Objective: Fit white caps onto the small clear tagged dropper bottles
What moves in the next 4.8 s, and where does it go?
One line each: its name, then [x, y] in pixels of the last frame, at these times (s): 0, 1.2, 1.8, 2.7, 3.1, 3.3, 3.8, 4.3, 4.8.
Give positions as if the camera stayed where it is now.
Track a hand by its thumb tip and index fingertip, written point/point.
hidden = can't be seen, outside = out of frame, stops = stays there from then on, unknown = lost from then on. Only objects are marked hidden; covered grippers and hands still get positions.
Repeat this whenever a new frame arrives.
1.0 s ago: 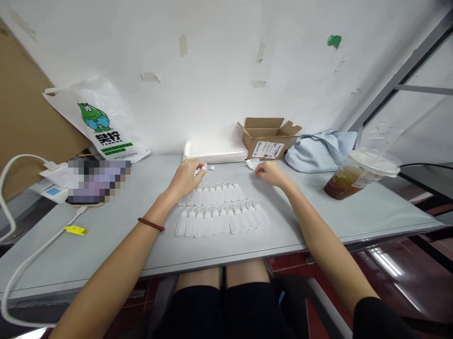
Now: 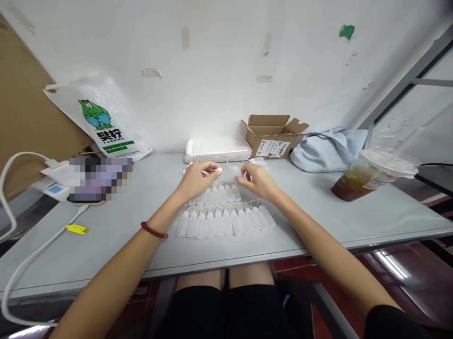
clear dropper bottle: [239, 175] [229, 176] [234, 175] stops
small white cap: [219, 170] [221, 173] [226, 176] [227, 176] [224, 173] [225, 175] [227, 176] stops
left hand: [222, 171]/[222, 171] [226, 173]/[225, 175] [232, 176]/[230, 178] [232, 177]/[230, 182] [227, 168]/[225, 181] [230, 173]/[227, 180] [233, 177]/[230, 184] [231, 180]/[226, 185] [233, 175]/[226, 190]
right hand: [237, 177]/[244, 178] [234, 172]/[227, 174] [237, 166]/[237, 170] [237, 165]/[239, 171] [237, 168]/[236, 172] [239, 166]/[241, 177] stops

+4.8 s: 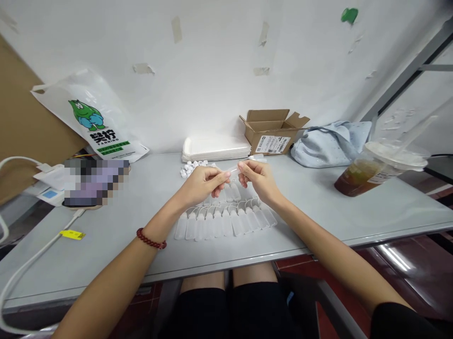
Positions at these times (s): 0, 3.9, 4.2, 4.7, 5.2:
clear dropper bottle: [234, 171] [263, 167] [263, 167] [263, 167] hidden
clear dropper bottle: [236, 192] [236, 192] [236, 192] [237, 192] [236, 170]
small white cap: [227, 173] [256, 166] [256, 166] [256, 166] hidden
small white cap: hidden [194, 174] [195, 173] [203, 169] [213, 167]
left hand: [231, 174]/[224, 190] [190, 174]/[198, 173] [191, 176]/[200, 175] [202, 171]/[209, 168] [218, 170]/[214, 166]

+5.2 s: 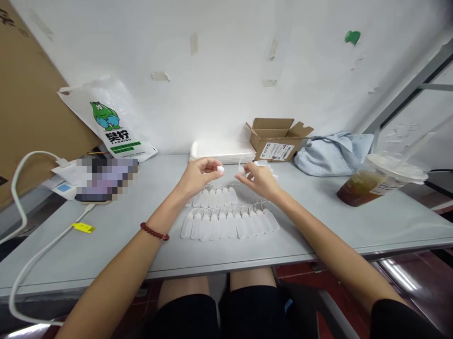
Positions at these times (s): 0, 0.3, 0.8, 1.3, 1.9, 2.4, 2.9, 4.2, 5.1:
small white cap: [221, 169] [225, 173] [229, 176] [230, 177] stops
left hand: [226, 172]/[222, 169] [229, 175]/[227, 173] [232, 178]/[229, 177] [233, 180]/[231, 180] [236, 177]/[235, 183] [236, 178]/[235, 185] [234, 178]/[233, 182] [235, 178]/[233, 185] [236, 178]/[231, 189]
right hand: [237, 177]/[243, 175] [235, 181]/[235, 174] [241, 178]/[235, 171] [240, 179]/[241, 175] [245, 165]/[247, 181] [245, 165]/[246, 181] [241, 173]/[240, 184] [244, 171]/[244, 176] [245, 168]/[248, 180]

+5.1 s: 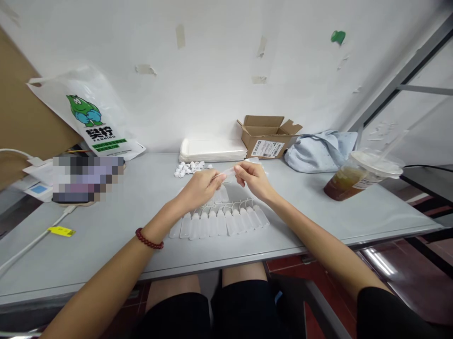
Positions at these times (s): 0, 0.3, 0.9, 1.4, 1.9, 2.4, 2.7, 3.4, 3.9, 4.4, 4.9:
clear dropper bottle: [229, 172] [231, 172] [232, 176] [241, 167] [256, 177] [259, 174] [258, 174] [257, 176] [259, 181] hidden hidden
clear dropper bottle: [262, 217] [262, 217] [262, 217] [262, 217] [262, 217] [262, 217] [262, 217] [262, 217] [264, 213] [250, 181] [228, 181]
small white cap: [222, 175] [224, 175] [225, 179] [236, 168] [251, 178] [254, 174] [253, 174] [253, 175] [254, 180] hidden hidden
small white cap: hidden hidden hidden hidden hidden [178, 175] [179, 176] [183, 175] [199, 173] [216, 178] [222, 176]
left hand: [226, 176]/[221, 187] [228, 176]/[224, 191] [224, 182]/[219, 188] [184, 167]/[188, 168] [179, 173]/[182, 173] [179, 177]/[180, 176] [180, 177]/[179, 176] [185, 178]/[182, 177] [200, 178]/[197, 178] [219, 179]/[216, 180] [225, 179]/[225, 176]
right hand: [234, 165]/[238, 177] [236, 166]/[237, 177] [229, 166]/[247, 177] [244, 163]/[246, 170] [261, 179]/[262, 178] [264, 179]/[266, 176] [261, 177]/[264, 171] [260, 185]/[269, 190] [260, 218]/[273, 218] [248, 184]/[254, 188] [232, 185]/[225, 186]

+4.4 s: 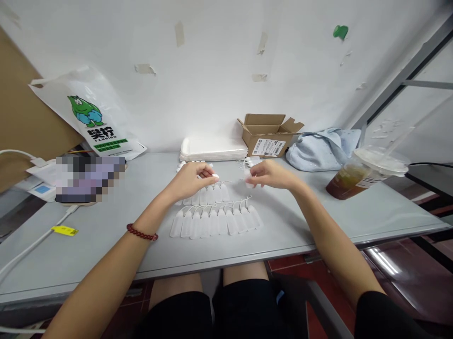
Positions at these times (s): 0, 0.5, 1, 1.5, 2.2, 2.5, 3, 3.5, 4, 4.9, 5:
clear dropper bottle: [250, 180] [228, 180] [227, 176] [228, 174] [227, 175] [230, 175] [231, 175] [229, 176] [230, 174] [238, 167] [243, 167]
small white cap: [216, 177] [222, 175] [219, 174] [221, 172] [220, 174] [222, 174] [223, 175] [222, 176] [224, 175] [232, 167] [238, 167]
left hand: [218, 178]/[216, 179] [224, 178]/[225, 175] [221, 175]/[220, 176] [223, 173]/[223, 174] [224, 171]/[220, 185] [226, 177]/[225, 176] [226, 172]/[223, 184] [226, 173]/[223, 185] [227, 170]/[223, 185] [191, 167]/[193, 171] [181, 167]/[184, 168]
right hand: [248, 183]/[254, 187] [232, 184]/[225, 185] [230, 180]/[228, 173] [233, 168]/[231, 174] [231, 169]/[231, 176] [234, 167]/[236, 180] [236, 164]/[240, 180] [230, 175]/[230, 176] [233, 171]/[231, 174] [244, 164]/[241, 167] [249, 164]/[246, 167]

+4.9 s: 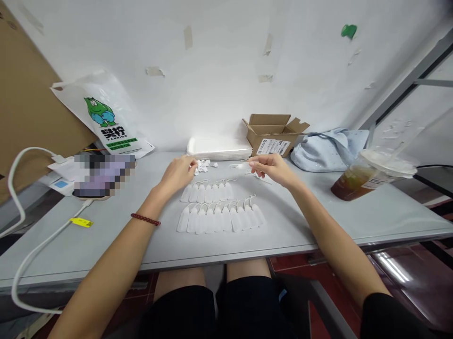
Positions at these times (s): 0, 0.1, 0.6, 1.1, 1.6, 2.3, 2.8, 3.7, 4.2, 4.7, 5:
clear dropper bottle: [243, 167] [248, 167] [260, 183] [265, 175] [266, 176] [263, 176] [268, 178] [268, 178] hidden hidden hidden
clear dropper bottle: [258, 216] [258, 216] [258, 216] [258, 216] [258, 216] [258, 216] [260, 216] [268, 212] [244, 183] [242, 179] [243, 179]
small white cap: [237, 167] [243, 167] [255, 184] [259, 175] [260, 176] [260, 176] [261, 176] [261, 176] hidden hidden hidden
small white cap: hidden hidden hidden hidden [189, 171] [196, 167] [220, 178] [222, 178] [230, 177] stops
left hand: [197, 166]/[199, 170] [188, 166]/[191, 167] [185, 171]/[188, 169] [186, 172]/[188, 171] [188, 173]/[190, 172] [197, 169]/[197, 168] [220, 179]/[222, 179] [223, 180]/[223, 181] [233, 177]/[233, 177] [236, 176]/[235, 175] [236, 178]/[236, 175]
right hand: [249, 164]/[246, 167] [254, 164]/[251, 167] [264, 186]/[266, 184] [270, 180]/[272, 176] [270, 181]/[273, 175] [261, 183]/[271, 183] [258, 213]/[269, 214] [263, 216]/[274, 211] [241, 188]/[244, 185] [237, 188]/[241, 184] [239, 187]/[246, 183]

